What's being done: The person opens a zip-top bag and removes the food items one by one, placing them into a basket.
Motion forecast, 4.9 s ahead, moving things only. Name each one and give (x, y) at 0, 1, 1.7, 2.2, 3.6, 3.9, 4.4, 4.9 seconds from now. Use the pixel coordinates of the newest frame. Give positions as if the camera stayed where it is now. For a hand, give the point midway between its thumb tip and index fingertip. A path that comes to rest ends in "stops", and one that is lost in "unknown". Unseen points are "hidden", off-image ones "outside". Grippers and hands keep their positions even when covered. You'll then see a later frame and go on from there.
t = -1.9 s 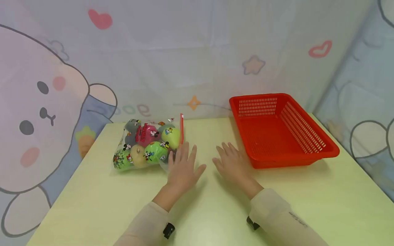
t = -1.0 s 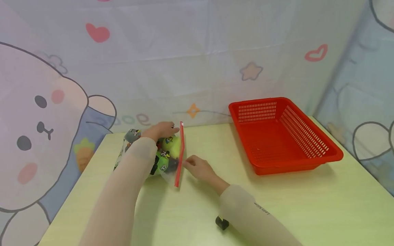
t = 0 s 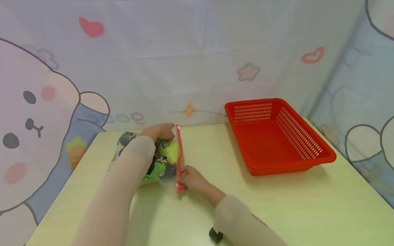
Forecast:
clear printed zip-top bag with red zipper: (158, 161) (156, 174) (158, 176) (159, 172) stops
right hand: (178, 174) (188, 140) (180, 138) (181, 144) (185, 162) (184, 169) (183, 179) (183, 197)

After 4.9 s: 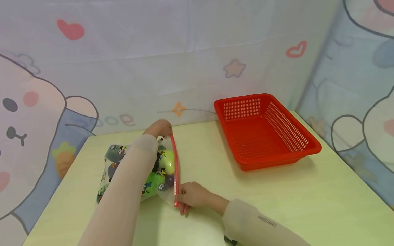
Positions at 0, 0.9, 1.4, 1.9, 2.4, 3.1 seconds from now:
clear printed zip-top bag with red zipper: (153, 172) (150, 176) (147, 176) (144, 175) stops
yellow-green pear: (167, 162) (167, 162) (167, 162) (169, 163) (169, 164) (211, 127)
left hand: (173, 132) (185, 152) (177, 151) (176, 151) stops
right hand: (176, 196) (179, 191) (187, 173) (173, 157) (167, 158) (211, 125)

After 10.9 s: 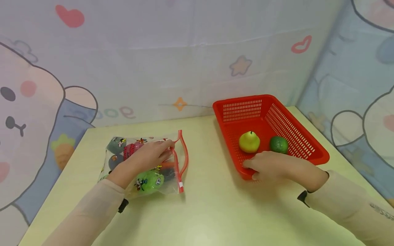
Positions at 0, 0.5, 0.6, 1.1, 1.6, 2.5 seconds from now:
bumpy light green fruit: (150, 181) (150, 181) (150, 181) (150, 181) (145, 181) (187, 156)
left hand: (173, 151) (173, 148) (172, 148) (169, 144) (169, 145) (172, 143)
right hand: (246, 174) (202, 158) (192, 160) (163, 154) (150, 171) (190, 149)

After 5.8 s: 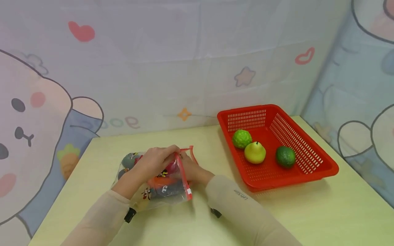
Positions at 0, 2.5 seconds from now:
red bell pepper: (173, 166) (259, 134)
right hand: (171, 162) (248, 125)

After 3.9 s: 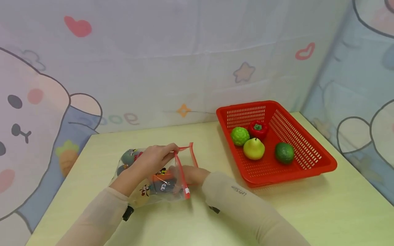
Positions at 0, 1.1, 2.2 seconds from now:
orange carrot: (164, 177) (184, 166) hidden
right hand: (172, 180) (193, 161) unknown

